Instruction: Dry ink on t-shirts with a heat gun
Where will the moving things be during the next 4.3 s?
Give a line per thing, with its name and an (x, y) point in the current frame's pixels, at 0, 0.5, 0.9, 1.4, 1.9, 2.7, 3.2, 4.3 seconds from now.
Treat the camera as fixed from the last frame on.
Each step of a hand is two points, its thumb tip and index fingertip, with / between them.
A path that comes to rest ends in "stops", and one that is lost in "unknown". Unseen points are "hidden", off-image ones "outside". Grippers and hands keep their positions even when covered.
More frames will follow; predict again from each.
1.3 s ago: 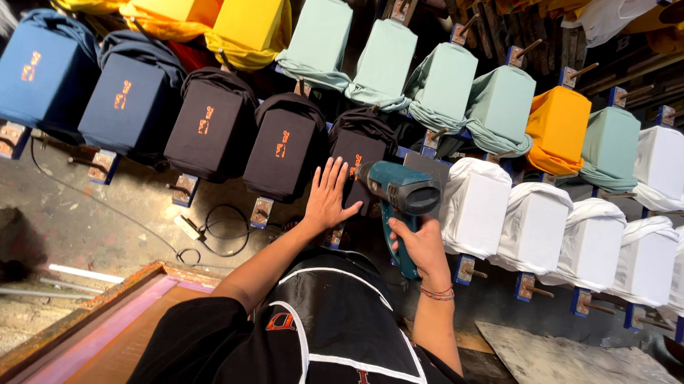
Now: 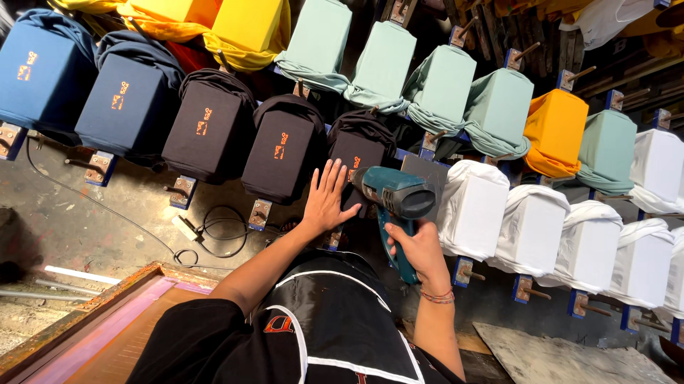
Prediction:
teal heat gun: (395, 195) (399, 186) (407, 187) (405, 182) (397, 180) (409, 185) (371, 185) outside
left hand: (359, 206)/(347, 166) (360, 206)/(346, 166) (360, 206)/(351, 167) (360, 207)/(350, 168) (361, 206)/(344, 166) (360, 205)/(348, 167) (315, 225)/(310, 220) (25, 329)/(42, 332)
right hand: (385, 223)/(388, 224) (386, 218)/(389, 219) (390, 217)/(395, 218) (388, 209)/(392, 211) (384, 209)/(386, 208) (392, 214)/(396, 216) (369, 219)/(369, 217) outside

